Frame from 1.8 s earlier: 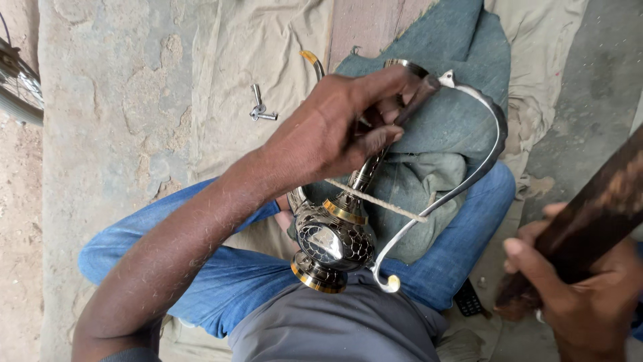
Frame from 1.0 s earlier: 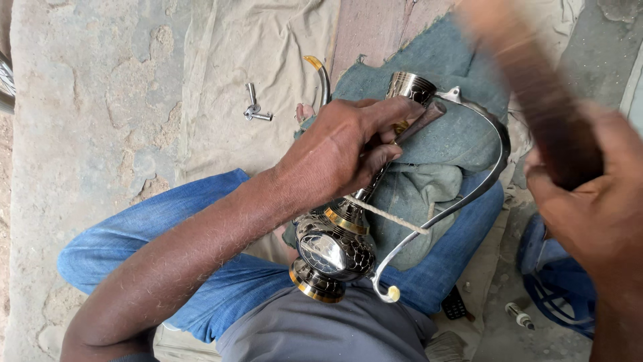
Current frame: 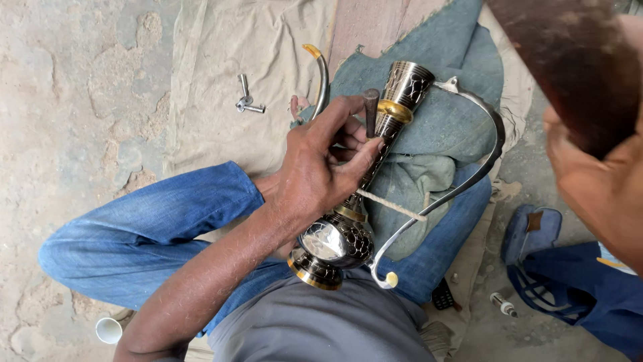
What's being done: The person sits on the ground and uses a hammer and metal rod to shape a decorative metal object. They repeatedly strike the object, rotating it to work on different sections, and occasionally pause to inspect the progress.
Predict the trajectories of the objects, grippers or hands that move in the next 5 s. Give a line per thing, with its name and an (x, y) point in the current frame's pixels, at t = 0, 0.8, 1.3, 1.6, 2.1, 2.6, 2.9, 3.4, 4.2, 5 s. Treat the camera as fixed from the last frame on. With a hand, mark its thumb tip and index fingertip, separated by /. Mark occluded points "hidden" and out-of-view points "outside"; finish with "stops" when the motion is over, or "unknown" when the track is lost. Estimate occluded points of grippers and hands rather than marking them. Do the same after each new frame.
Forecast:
wooden mallet stick: (568, 65) (467, 142) (514, 137) (565, 265) (596, 154) (541, 103) (512, 154) (511, 213) (530, 267) (513, 44)
dark metal chisel rod: (371, 114) (365, 146) (343, 153) (328, 102) (377, 116) (406, 117) (419, 127) (425, 158) (366, 101) (355, 101)
left hand: (376, 147)/(370, 104) (371, 169)/(361, 138) (360, 168)/(344, 149) (349, 134)/(345, 115) (374, 150)/(376, 108) (382, 146)/(401, 109) (393, 140)/(425, 111) (399, 140)/(446, 134) (367, 136)/(365, 103) (359, 135)/(355, 98)
right hand: (557, 136)/(544, 69) (589, 214)/(568, 133) (593, 225)/(621, 169) (460, 239)/(527, 212) (508, 187)/(537, 159) (519, 176)/(540, 151) (494, 217)/(507, 198) (457, 243)/(474, 236) (447, 239)/(471, 220) (564, 89)/(595, 116)

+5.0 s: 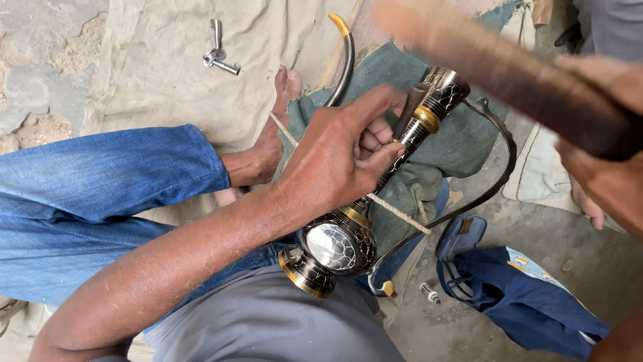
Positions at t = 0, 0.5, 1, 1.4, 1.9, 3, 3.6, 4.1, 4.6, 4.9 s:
wooden mallet stick: (517, 80) (530, 82) (542, 101) (558, 137) (499, 230) (637, 132) (516, 68) (557, 122) (623, 208) (571, 204)
dark metal chisel rod: (407, 113) (400, 121) (416, 135) (444, 158) (452, 196) (415, 130) (383, 112) (404, 120) (431, 146) (427, 149)
left hand: (400, 150)/(409, 110) (397, 155)/(398, 117) (405, 168)/(414, 125) (417, 175)/(455, 141) (426, 169)/(470, 176) (393, 160)/(419, 113) (386, 149)/(380, 110) (396, 150)/(406, 103) (396, 168)/(438, 130) (393, 168)/(436, 130)
right hand: (551, 134)/(564, 162) (560, 136)/(567, 137) (545, 164)/(562, 151) (515, 209)/(537, 215) (465, 254)/(480, 258) (548, 180)/(564, 176) (561, 144)/(575, 137) (580, 196)/(596, 190) (545, 236)/(567, 225) (557, 255)/(583, 258)

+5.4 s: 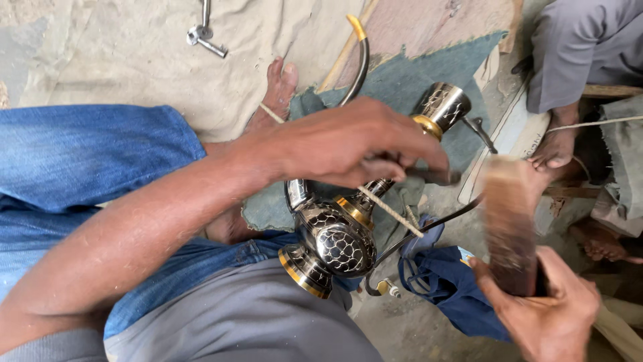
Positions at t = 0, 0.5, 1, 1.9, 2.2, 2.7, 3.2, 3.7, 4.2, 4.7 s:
wooden mallet stick: (510, 226) (463, 302) (477, 277) (467, 180) (490, 192) (489, 250) (482, 264) (491, 260) (491, 257) (505, 227)
dark metal chisel rod: (422, 174) (299, 96) (454, 151) (464, 152) (461, 146) (488, 110) (368, 138) (367, 137) (373, 124) (456, 127)
engraved metal ewer: (362, 203) (359, 204) (361, 204) (375, 196) (375, 196) (375, 196) (364, 198) (359, 199) (354, 197) (351, 205)
left hand: (413, 180)/(450, 156) (312, 130)/(309, 93) (439, 169)/(465, 146) (429, 149)/(484, 142) (433, 153)/(470, 137) (455, 134)/(492, 106) (366, 168)/(368, 138) (366, 164)/(370, 133) (368, 154)/(372, 121) (426, 149)/(459, 113)
right hand: (514, 272)/(530, 254) (415, 260)/(425, 260) (427, 248)/(434, 249) (459, 217)/(477, 208) (459, 214)/(476, 208) (459, 233)/(478, 220) (424, 226)/(455, 234) (425, 224)/(457, 231) (428, 219)/(461, 227) (451, 227)/(477, 221)

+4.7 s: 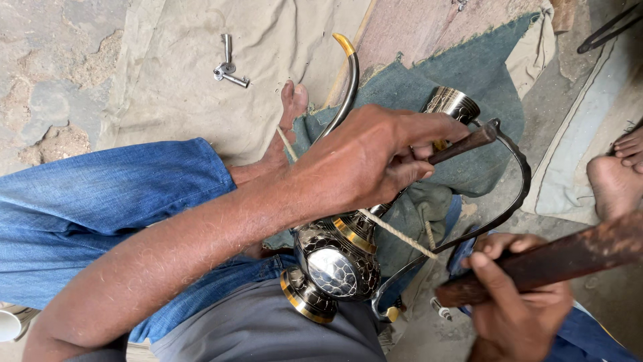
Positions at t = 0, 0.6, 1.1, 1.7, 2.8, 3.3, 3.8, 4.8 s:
wooden mallet stick: (553, 261) (541, 163) (565, 153) (558, 290) (533, 278) (543, 183) (514, 143) (521, 129)
dark metal chisel rod: (462, 146) (471, 157) (460, 154) (424, 130) (456, 198) (458, 191) (450, 187) (402, 182)
left hand: (429, 172)/(464, 129) (441, 174)/(489, 135) (422, 174)/(465, 136) (415, 164)/(426, 118) (434, 214)/(466, 181) (430, 207)/(465, 178) (420, 204)/(455, 172) (408, 205)/(408, 167)
right hand: (480, 258)/(513, 253) (543, 225)/(560, 222) (548, 214)/(574, 187) (533, 271)/(588, 255) (486, 270)/(520, 258) (511, 235)/(531, 213) (502, 215)/(501, 219) (532, 224)/(538, 210)

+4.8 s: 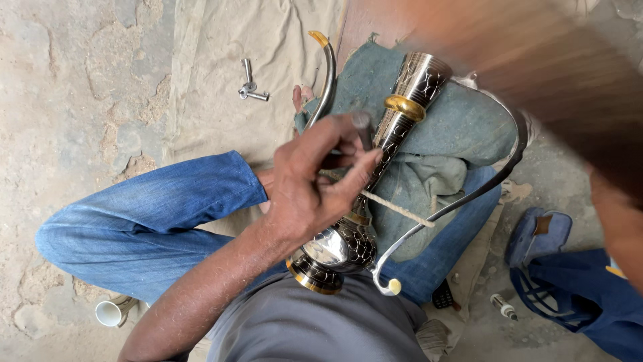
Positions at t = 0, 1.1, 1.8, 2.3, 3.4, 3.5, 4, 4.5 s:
wooden mallet stick: (543, 70) (498, 85) (588, 128) (509, 182) (533, 247) (485, 228) (495, 236) (513, 276)
dark metal chisel rod: (365, 133) (391, 131) (426, 140) (447, 159) (444, 173) (445, 174) (442, 182) (432, 207)
left hand: (376, 156)/(366, 117) (393, 159)/(387, 119) (409, 167)/(423, 130) (400, 154)/(446, 144) (429, 152)/(454, 164) (428, 155)/(449, 168) (418, 162)/(437, 172) (433, 182)/(425, 190)
right hand: (577, 178)/(582, 160) (563, 153)/(562, 95) (559, 216)/(563, 192) (513, 235)/(534, 221) (455, 267)/(473, 260) (452, 271)/(471, 258) (445, 274)/(464, 262) (428, 274)/(444, 273)

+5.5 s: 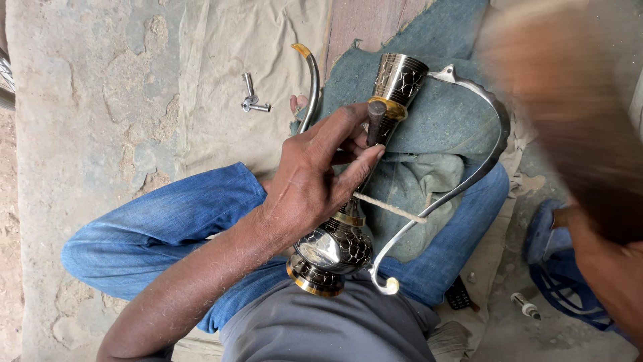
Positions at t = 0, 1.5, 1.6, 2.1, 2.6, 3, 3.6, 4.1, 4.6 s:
wooden mallet stick: (573, 126) (522, 234) (526, 228) (432, 310) (386, 348) (386, 348) hidden hidden hidden
dark metal chisel rod: (375, 124) (363, 114) (358, 124) (232, 178) (250, 188) (281, 197) (293, 168) (281, 168) (274, 166)
engraved metal ewer: (350, 211) (350, 211) (350, 211) (350, 211) (336, 217) (369, 216) (390, 185) (382, 183) (378, 183)
left hand: (378, 156)/(373, 110) (364, 145)/(370, 107) (362, 158)/(360, 123) (251, 190)/(238, 176) (272, 196)/(259, 167) (302, 193)/(293, 178) (313, 173)/(301, 156) (304, 177)/(297, 159) (299, 168)/(296, 154)
right hand: (570, 204)/(581, 192) (455, 262)/(481, 240) (459, 261)/(483, 236) (421, 299)/(436, 269) (375, 304)/(381, 281) (405, 291)/(409, 274) (395, 264)/(393, 246) (381, 239)/(380, 228) (381, 236)/(382, 226)

